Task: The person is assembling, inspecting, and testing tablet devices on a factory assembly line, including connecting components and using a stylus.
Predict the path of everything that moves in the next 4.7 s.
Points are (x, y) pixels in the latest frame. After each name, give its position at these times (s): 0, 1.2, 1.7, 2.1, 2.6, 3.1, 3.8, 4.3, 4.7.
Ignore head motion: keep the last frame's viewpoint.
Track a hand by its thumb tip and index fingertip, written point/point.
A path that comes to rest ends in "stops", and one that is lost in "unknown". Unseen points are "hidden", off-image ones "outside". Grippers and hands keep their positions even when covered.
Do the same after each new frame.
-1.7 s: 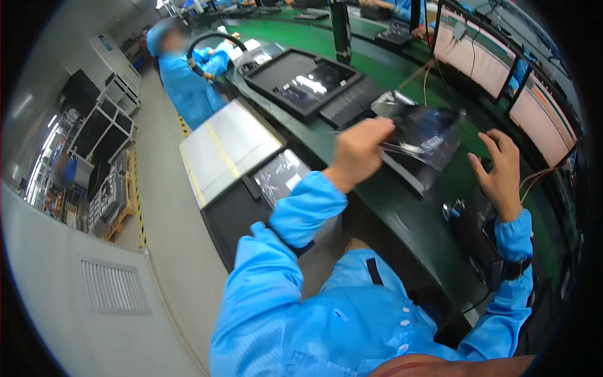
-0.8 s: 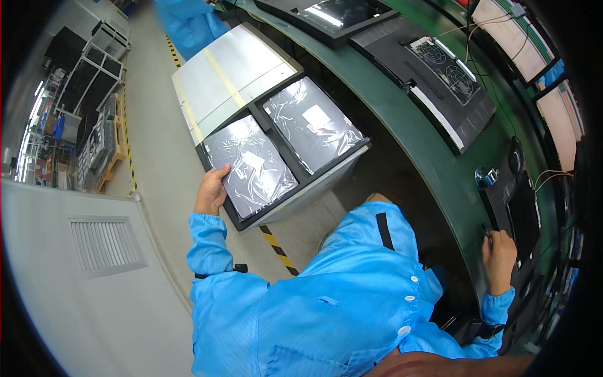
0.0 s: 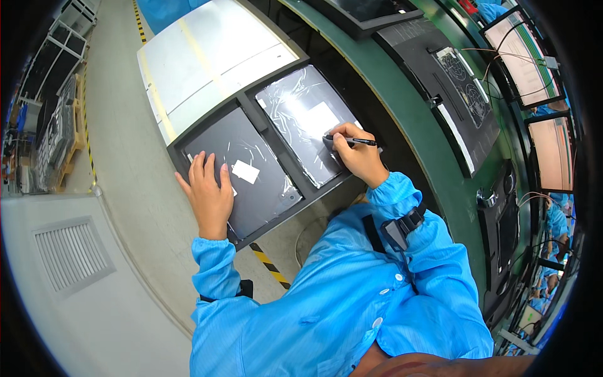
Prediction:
film-wrapped black tablet: (245, 173) (245, 173) (245, 173) (253, 170) (230, 147) (217, 106) (204, 58) stops
black two-slot foam tray: (274, 149) (274, 149) (274, 149) (292, 147) (271, 124) (238, 19) (232, 40) stops
black pen: (351, 140) (282, 194) (485, 213) (482, 205) (491, 235) (490, 289) (454, 323) (387, 210) (480, 226)
black two-slot foam tray: hidden hidden (494, 320) (494, 320) (494, 320) (494, 320) (502, 233) (319, 201) (342, 180)
left hand: (224, 168)/(211, 157) (218, 163)/(213, 147) (224, 162)/(205, 146) (302, 185)/(283, 151) (287, 164)/(270, 135) (254, 52)/(239, 45) (399, 318)/(425, 273) (306, 220)/(307, 190) (373, 206)/(382, 182)
right hand: (334, 136)/(331, 134) (263, 198)/(259, 189) (476, 204)/(497, 194) (474, 201)/(489, 192) (489, 221)/(505, 212) (486, 287)/(497, 288) (455, 313)/(459, 313) (382, 213)/(382, 203) (455, 246)/(476, 234)

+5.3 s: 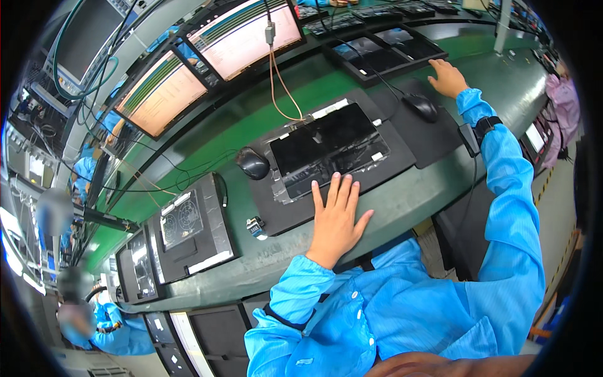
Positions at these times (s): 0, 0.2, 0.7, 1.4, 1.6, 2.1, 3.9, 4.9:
black two-slot foam tray: (384, 50) (384, 52) (379, 53) (480, 112) (480, 115) (488, 112) stops
film-wrapped black tablet: (328, 149) (328, 149) (328, 149) (328, 149) (328, 149) (328, 147) (217, 336) (221, 326)
film-wrapped black tablet: (366, 55) (365, 57) (361, 59) (462, 89) (465, 93) (471, 88) stops
film-wrapped black tablet: (407, 41) (404, 43) (403, 43) (504, 138) stops
black cable with white plug: (378, 123) (378, 123) (378, 123) (378, 123) (378, 123) (376, 115) (381, 168) (381, 168)
left hand: (369, 214)/(356, 185) (364, 209)/(353, 183) (362, 213)/(357, 187) (345, 193)/(329, 167) (337, 186)/(317, 164) (343, 179)/(322, 152) (215, 338)/(207, 342) (213, 323)/(196, 330)
right hand: (431, 78)/(429, 61) (425, 69)/(419, 53) (422, 65)/(426, 59) (470, 138)/(478, 137) (461, 139)/(464, 130) (382, 121)/(379, 117) (437, 119)/(441, 96) (422, 116)/(419, 98)

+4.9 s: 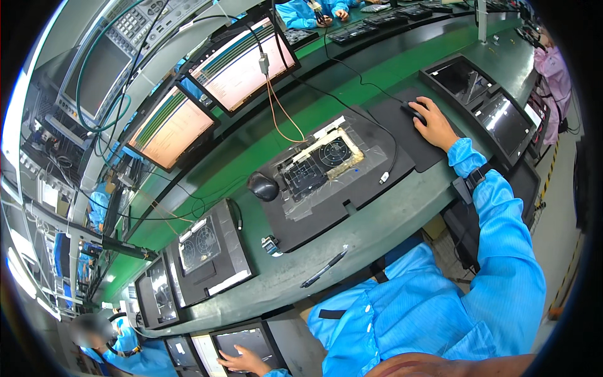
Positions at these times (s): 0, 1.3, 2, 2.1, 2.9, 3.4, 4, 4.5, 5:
film-wrapped black tablet: (463, 80) (437, 81) (432, 88) (425, 104) (250, 260) (248, 263) (253, 225) (330, 161) (327, 168)
black cable with white plug: (384, 177) (384, 177) (384, 177) (384, 177) (312, 244) (305, 254) (349, 178) (373, 132) (373, 132)
left hand: (236, 345)/(219, 353) (291, 280)/(288, 272) (319, 256)/(324, 228) (317, 246)/(334, 220) (251, 278)/(248, 268) (252, 280)/(251, 268) (274, 241)/(287, 224) (341, 208)/(294, 185) (331, 203)/(290, 183)
right hand: (416, 120)/(410, 103) (479, 77)/(482, 83) (464, 62)/(454, 68) (457, 74)/(445, 79) (326, 247)/(311, 233) (315, 256)/(309, 247) (339, 216)/(328, 206) (380, 132)/(370, 135) (376, 155)/(377, 132)

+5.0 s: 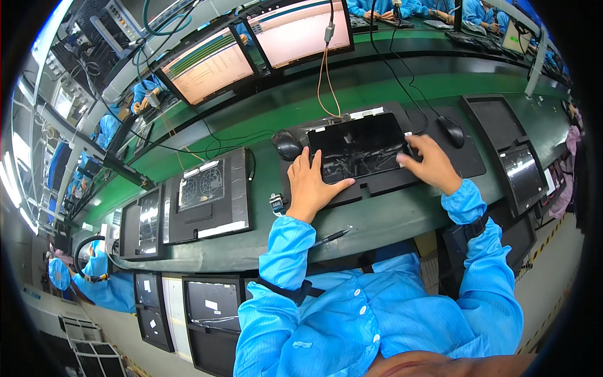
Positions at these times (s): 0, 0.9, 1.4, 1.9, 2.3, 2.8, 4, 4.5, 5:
film-wrapped black tablet: (522, 174) (526, 172) (529, 167) (446, 174) (231, 258) (198, 295) (222, 282) (256, 288) (259, 288)
black cable with dark plug: (251, 175) (251, 175) (251, 175) (251, 175) (251, 175) (251, 175) (235, 229) (252, 264) (255, 263)
left hand: (349, 183)/(317, 151) (345, 180)/(318, 152) (346, 183)/(316, 152) (409, 270)/(395, 202) (256, 284)/(245, 265) (211, 310)/(204, 298) (236, 306)/(233, 294) (254, 316)/(250, 307) (256, 313)/(253, 306)
right hand: (405, 154)/(413, 135) (498, 175)/(501, 157) (507, 139)/(515, 144) (439, 41)/(440, 73) (280, 138)/(283, 117) (271, 159)/(268, 147) (254, 221)/(229, 227) (271, 251)/(248, 261) (268, 252)/(254, 259)

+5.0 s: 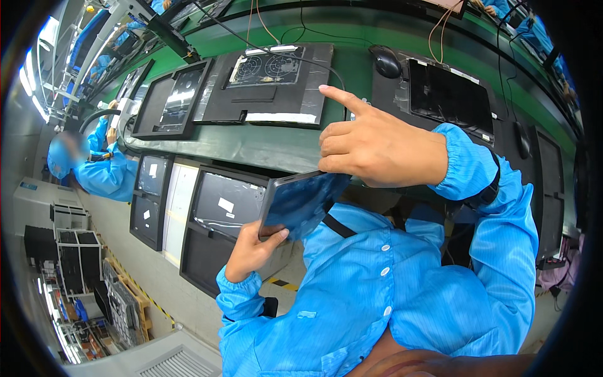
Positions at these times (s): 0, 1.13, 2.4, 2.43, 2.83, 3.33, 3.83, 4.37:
black two-slot foam tray: (549, 193) (549, 193) (546, 236) (544, 249) (518, 286) (505, 266) (505, 263) (513, 263)
film-wrapped black tablet: (303, 203) (273, 78) stops
left hand: (286, 232)/(282, 221) (268, 107)/(237, 83) (235, 99)/(219, 81) (234, 99)/(219, 81) (232, 101)/(216, 84) (251, 131)/(249, 112) (418, 258)/(431, 249) (479, 249)/(474, 236)
right hand: (349, 161)/(333, 164) (306, 85)/(317, 92) (513, 267)/(518, 271) (508, 269)/(512, 274) (491, 253)/(493, 263) (518, 292)/(522, 302) (514, 291)/(509, 287) (513, 294)/(506, 290)

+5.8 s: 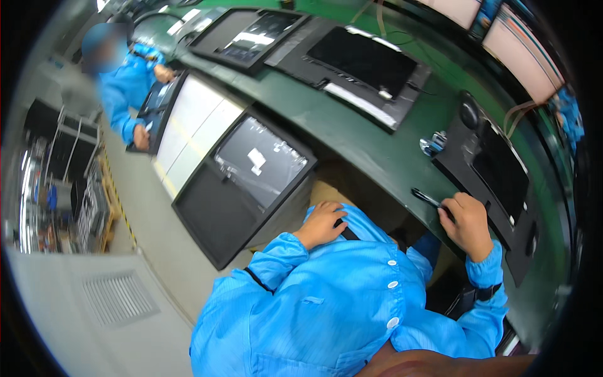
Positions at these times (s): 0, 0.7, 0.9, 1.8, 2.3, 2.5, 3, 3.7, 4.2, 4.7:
black pen: (433, 202) (431, 216) (428, 218) (434, 200) (440, 220) (436, 220) hidden hidden hidden hidden
left hand: (344, 222)/(345, 214) (312, 148)/(309, 140) (294, 144)/(294, 141) unknown
right hand: (443, 211)/(446, 204) (423, 205)/(430, 192) (421, 207)/(427, 195) (426, 206)/(430, 196) (432, 203)/(438, 192) stops

